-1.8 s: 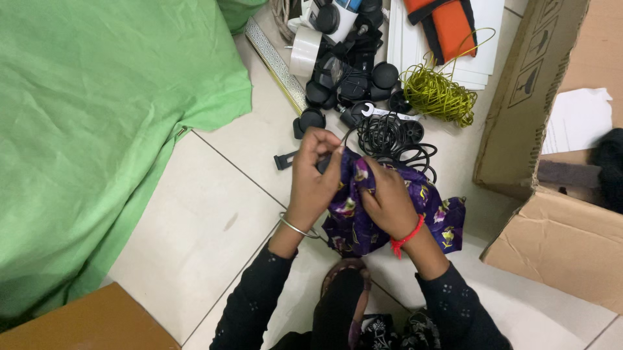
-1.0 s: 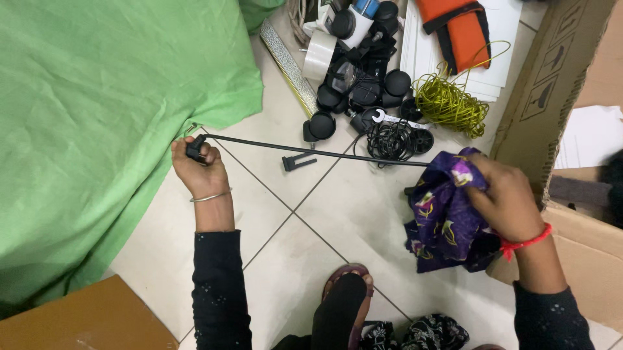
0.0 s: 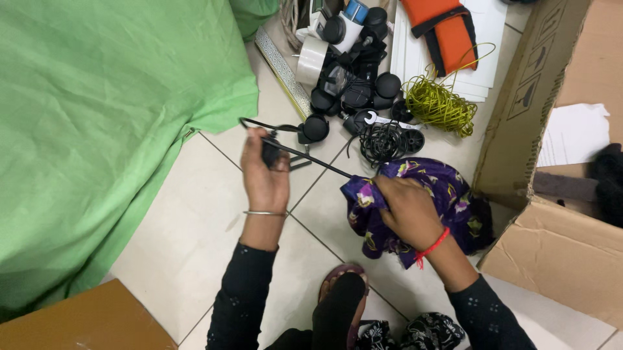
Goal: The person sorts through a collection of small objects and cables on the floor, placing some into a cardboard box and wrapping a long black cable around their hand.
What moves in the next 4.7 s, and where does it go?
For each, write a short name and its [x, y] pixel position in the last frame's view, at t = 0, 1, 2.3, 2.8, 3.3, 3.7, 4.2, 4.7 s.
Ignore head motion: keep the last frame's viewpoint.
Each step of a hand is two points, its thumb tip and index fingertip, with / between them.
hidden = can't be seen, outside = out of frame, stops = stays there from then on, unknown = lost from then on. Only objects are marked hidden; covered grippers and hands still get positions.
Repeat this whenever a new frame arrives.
thick black power cord: [302, 155] [349, 177] [328, 175] [295, 171] [319, 152] [330, 159] [464, 108] hidden
purple floral cloth: [419, 209] [414, 212] [423, 219] [392, 234] [417, 231] [413, 215] [511, 249] [511, 249]
left hand: [248, 133]/[262, 136] [373, 199]/[379, 191] [356, 188]/[358, 180] [302, 147]/[310, 169] [335, 150]/[325, 136] [311, 176]/[288, 140] [423, 68]/[438, 37] unknown
right hand: [383, 209]/[376, 184] [396, 218]/[383, 189] [402, 203]/[399, 183] [351, 232]/[345, 207] [422, 209]/[441, 194] [429, 204]/[446, 175] [512, 93]/[477, 122] unknown

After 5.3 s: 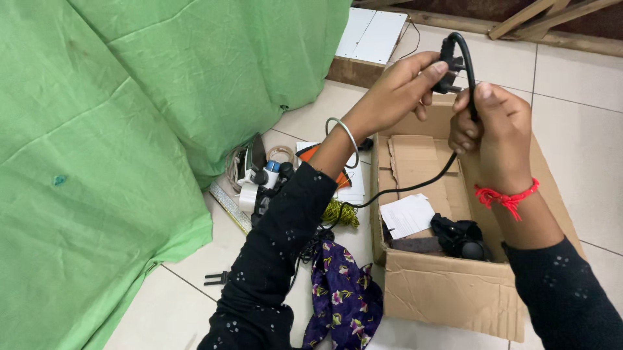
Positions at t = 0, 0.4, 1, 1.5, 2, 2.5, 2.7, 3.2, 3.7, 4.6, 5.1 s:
thick black power cord: [459, 126] [434, 97] [460, 104] [415, 81] [405, 67] [402, 73] [432, 93] [446, 81] [410, 67] [421, 96] [428, 92]
left hand: [440, 68]/[449, 62] [425, 36]/[440, 50] [432, 87]/[406, 79] [401, 62]/[405, 52] [384, 58]/[409, 60] [395, 18]/[409, 40] [437, 86]/[417, 79] [455, 89]/[433, 60] [406, 40]/[411, 58] [425, 77]/[414, 84] [420, 63]/[423, 78]
right hand: [485, 83]/[463, 109] [438, 104]/[431, 132] [451, 89]/[467, 84] [427, 90]/[424, 83] [409, 114]/[414, 59] [428, 108]/[424, 95] [431, 114]/[446, 118] [458, 66]/[455, 72] [426, 103]/[428, 52] [439, 101]/[456, 106] [429, 90]/[430, 78]

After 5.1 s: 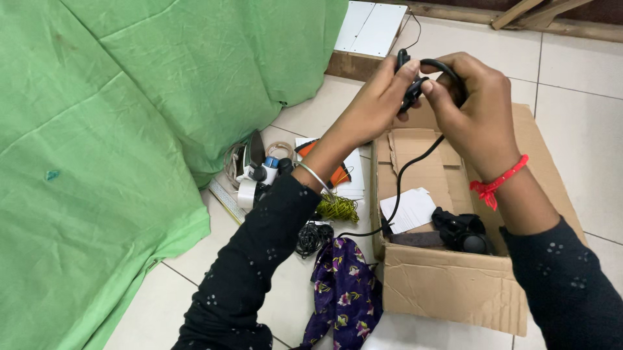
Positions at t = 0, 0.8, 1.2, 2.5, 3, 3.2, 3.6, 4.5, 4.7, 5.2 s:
thick black power cord: [424, 87] [425, 74] [413, 58] [420, 52] [425, 110] [404, 119] [405, 68] [400, 119] [402, 103] [419, 64]
left hand: [415, 59]/[419, 74] [420, 71]/[414, 62] [384, 43]/[406, 49] [385, 43]/[399, 45] [409, 82]/[420, 85] [406, 104]/[400, 98] [382, 53]/[388, 48] [392, 98]/[389, 100] [400, 81]/[393, 74] [392, 57]/[404, 51]
right hand: [425, 86]/[425, 73] [429, 71]/[422, 61] [398, 115]/[411, 103] [410, 95]/[401, 112] [433, 113]/[446, 108] [446, 103]/[458, 100] [414, 102]/[401, 123] [427, 114]/[438, 104] [430, 91]/[439, 87] [429, 75]/[451, 30]

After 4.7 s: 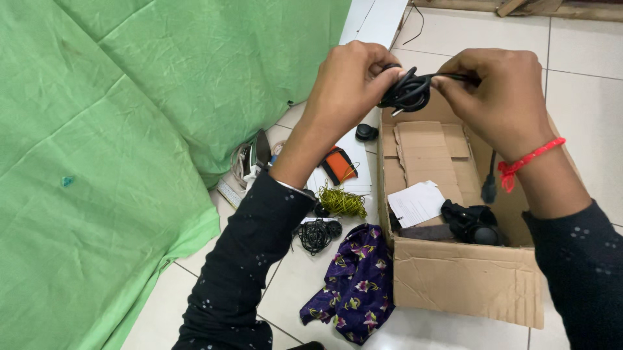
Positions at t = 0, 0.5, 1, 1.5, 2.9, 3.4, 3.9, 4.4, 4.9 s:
thick black power cord: [407, 92] [423, 51] [412, 18] [401, 154] [408, 91] [427, 88] [411, 96] [405, 93] [449, 116]
left hand: [403, 69]/[396, 62] [395, 44]/[407, 37] [376, 20]/[393, 17] [401, 138]/[404, 132] [376, 73]/[398, 66] [426, 74]/[433, 66] [413, 80]/[413, 74] [417, 109]/[412, 66] [453, 152]/[471, 82]
right hand: [435, 78]/[445, 74] [434, 62]/[456, 13] [411, 95]/[407, 73] [436, 106]/[465, 91] [436, 94]/[426, 83] [435, 80]/[442, 72] [446, 95]/[428, 73] [454, 117]/[412, 100] [457, 121]/[449, 85]

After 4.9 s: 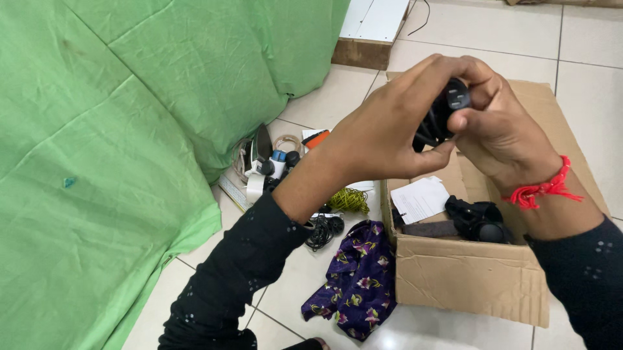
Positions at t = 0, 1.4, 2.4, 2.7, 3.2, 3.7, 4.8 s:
thick black power cord: [440, 113] [428, 106] [445, 93] [463, 128] [491, 214] [469, 218] [469, 218]
left hand: [448, 150]/[464, 77] [453, 132]/[445, 50] [465, 139]/[438, 55] [488, 165]/[473, 81] [496, 229]/[482, 198] [404, 196]/[402, 177] [323, 250]/[306, 224]
right hand: [451, 117]/[444, 81] [435, 96]/[441, 82] [468, 85]/[456, 68] [476, 113]/[468, 108] [486, 200]/[493, 197] [464, 211]/[463, 198] [341, 269]/[341, 264]

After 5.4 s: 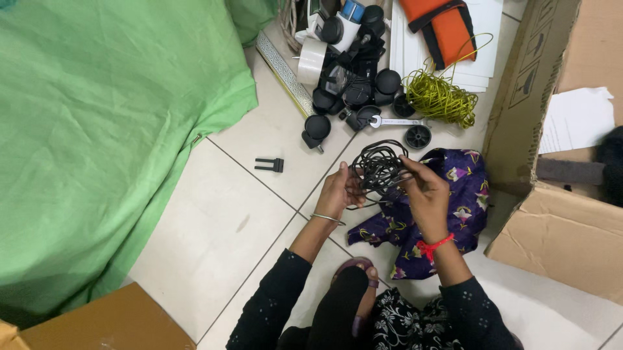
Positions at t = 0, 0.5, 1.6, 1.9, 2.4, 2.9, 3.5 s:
tangled thin black cable: [380, 170] [400, 164] [330, 177] [329, 172] [387, 200] [356, 191] [367, 203]
left hand: [343, 163]/[362, 178] [344, 159]/[348, 155] [308, 145]/[303, 133] [303, 138]/[301, 129] [388, 191]/[388, 176] [356, 168]/[360, 176] [374, 183]/[381, 178]
right hand: [402, 172]/[401, 155] [431, 178]/[432, 188] [384, 219]/[386, 214] [471, 203]/[472, 218] [439, 228]/[453, 232] [448, 182]/[445, 182] [383, 206]/[385, 167]

